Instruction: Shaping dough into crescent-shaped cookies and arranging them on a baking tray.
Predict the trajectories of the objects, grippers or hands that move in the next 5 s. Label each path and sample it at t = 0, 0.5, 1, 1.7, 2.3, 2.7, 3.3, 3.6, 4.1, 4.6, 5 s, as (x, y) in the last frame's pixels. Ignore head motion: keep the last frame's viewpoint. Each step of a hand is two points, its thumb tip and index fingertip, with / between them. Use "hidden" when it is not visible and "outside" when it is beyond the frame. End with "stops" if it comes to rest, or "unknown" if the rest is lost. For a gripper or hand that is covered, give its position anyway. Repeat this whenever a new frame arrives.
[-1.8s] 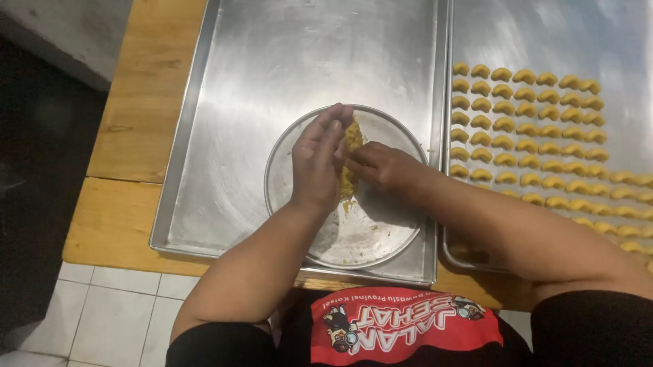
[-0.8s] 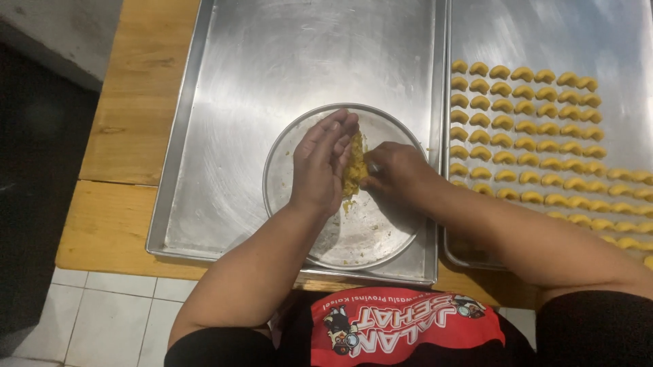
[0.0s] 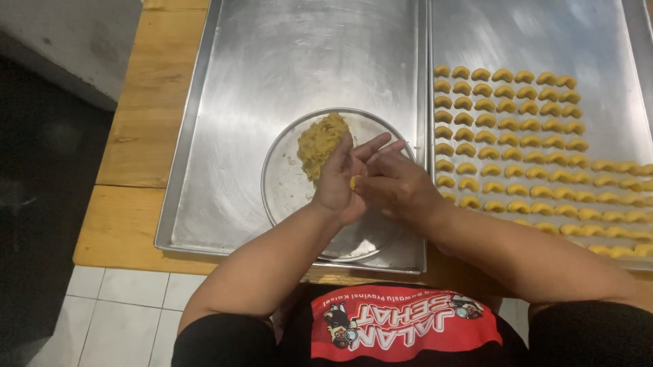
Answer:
small yellow dough piece (crescent cookie): (354, 183) (343, 153) (327, 149) (336, 156) (373, 176) hidden hidden hidden hidden hidden hidden
left hand: (344, 136)/(387, 135) (332, 110)/(357, 102) (278, 106)/(345, 93) (292, 115)/(349, 93) (317, 128)/(382, 129) (361, 125)/(437, 132) (373, 216)/(374, 138) (374, 119)/(446, 127) (366, 217)/(389, 117) (358, 122)/(440, 121) (359, 109)/(436, 125)
right hand: (359, 186)/(357, 186) (389, 141)/(386, 136) (346, 178)/(343, 172) (375, 162)/(372, 152) (387, 138)/(366, 90) (384, 161)/(413, 79) (385, 178)/(414, 107) (376, 166)/(419, 93) (380, 204)/(410, 114) (354, 233)/(376, 135) (382, 178)/(390, 103)

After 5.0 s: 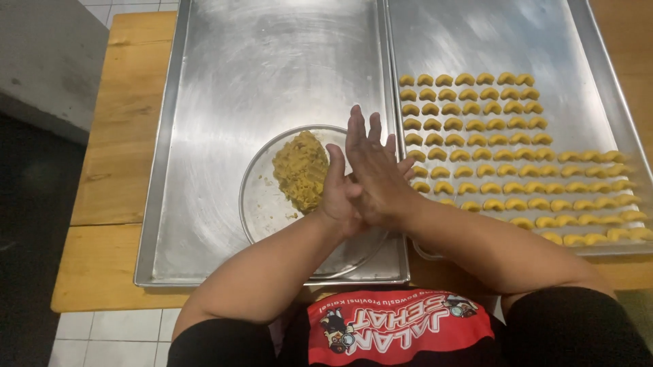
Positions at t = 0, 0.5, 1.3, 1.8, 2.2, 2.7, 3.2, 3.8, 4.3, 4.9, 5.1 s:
small yellow dough piece (crescent cookie): hidden hidden hidden hidden hidden (363, 183) (351, 192) (369, 188) (379, 183) (459, 196) (535, 192)
left hand: (323, 130)/(400, 138) (306, 144)/(370, 124) (310, 152)/(388, 123) (301, 149)/(393, 118) (318, 144)/(388, 137) (310, 149)/(383, 144) (298, 140)/(382, 132) (338, 147)/(382, 128) (347, 163)/(375, 135) (411, 168)/(409, 150) (467, 160)/(453, 145)
right hand: (351, 197)/(353, 122) (333, 198)/(360, 137) (335, 206)/(363, 136) (340, 161)/(383, 105) (336, 203)/(363, 127) (369, 151)/(401, 87) (374, 159)/(377, 112) (364, 197)/(362, 181) (376, 190)/(375, 173) (428, 196)/(425, 186) (487, 194)/(487, 183)

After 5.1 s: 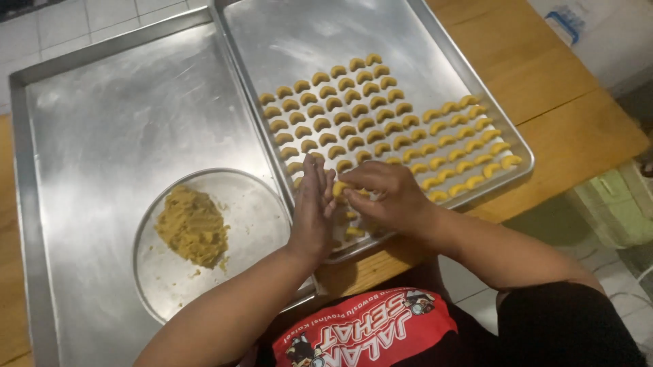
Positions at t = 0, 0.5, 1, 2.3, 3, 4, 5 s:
small yellow dough piece (crescent cookie): (340, 189) (426, 100) (423, 101) hidden (410, 108) stops
left hand: (304, 169)/(308, 152) (397, 157)/(377, 136) (397, 165)/(381, 139) (351, 163)/(347, 144) (145, 216)/(147, 196) (149, 214)/(195, 189) (139, 214)/(197, 204)
right hand: (344, 190)/(339, 180) (433, 104)/(430, 94) (430, 104)/(426, 96) (386, 116)/(376, 110) (212, 225)/(188, 215) (191, 249)/(180, 240) (178, 321)/(144, 212)

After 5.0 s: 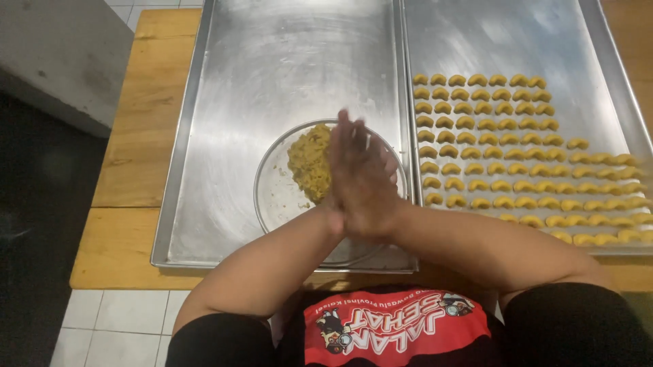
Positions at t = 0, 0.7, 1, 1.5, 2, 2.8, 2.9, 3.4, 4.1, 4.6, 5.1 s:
left hand: (315, 134)/(367, 146) (332, 141)/(414, 137) (333, 142)/(406, 145) (325, 136)/(398, 139) (325, 128)/(392, 130) (331, 143)/(410, 140) (334, 131)/(399, 137) (335, 137)/(403, 134) (316, 142)/(384, 121) (321, 141)/(384, 127) (315, 140)/(402, 126)
right hand: (316, 239)/(334, 133) (366, 171)/(396, 98) (359, 216)/(379, 133) (377, 165)/(381, 105) (347, 169)/(369, 109) (363, 176)/(390, 101) (338, 182)/(365, 115) (334, 213)/(343, 131) (345, 204)/(372, 130) (363, 185)/(386, 116) (365, 188)/(384, 109)

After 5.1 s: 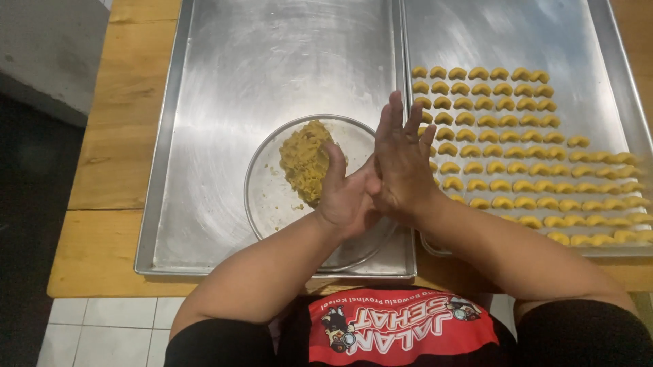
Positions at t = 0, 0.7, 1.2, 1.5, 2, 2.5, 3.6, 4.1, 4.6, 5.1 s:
left hand: (309, 142)/(403, 128) (325, 131)/(390, 130) (318, 142)/(379, 134) (324, 131)/(396, 131) (321, 135)/(387, 130) (323, 136)/(394, 134) (309, 129)/(396, 122) (310, 142)/(395, 126) (312, 148)/(397, 128) (316, 144)/(400, 141)
right hand: (362, 193)/(383, 108) (339, 192)/(347, 139) (344, 196)/(350, 145) (339, 165)/(351, 113) (331, 185)/(337, 136) (325, 197)/(329, 143) (351, 168)/(364, 115) (371, 141)/(388, 91) (378, 136)/(395, 88) (384, 121)/(408, 75)

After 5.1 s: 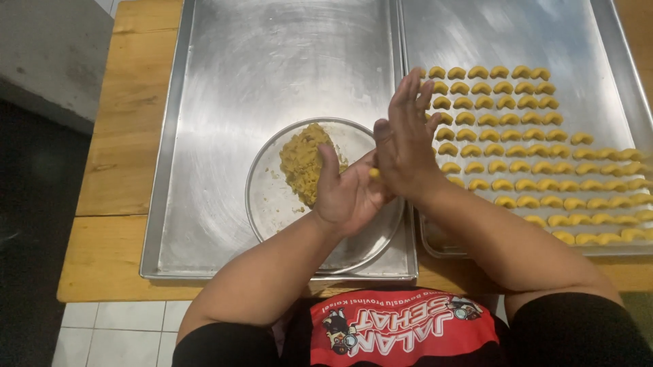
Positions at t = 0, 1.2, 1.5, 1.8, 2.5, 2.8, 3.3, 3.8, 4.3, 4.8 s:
small yellow dough piece (crescent cookie): (374, 173) (367, 181) (365, 183) (365, 189) (383, 182) (418, 181) (585, 144) (595, 137) (598, 136) hidden
left hand: (314, 148)/(398, 142) (318, 141)/(399, 144) (311, 144)/(389, 141) (307, 150)/(374, 135) (361, 169)/(369, 132) (364, 171)/(371, 133) (524, 209)/(519, 164) (562, 199)/(562, 179) stops
right hand: (381, 123)/(405, 76) (355, 144)/(391, 85) (386, 163)/(385, 142) (365, 198)/(366, 177) (382, 185)/(384, 176) (419, 181)/(423, 168) (590, 153)/(600, 140) (603, 139)/(605, 132) (618, 137)/(601, 136) (597, 130)/(598, 145)

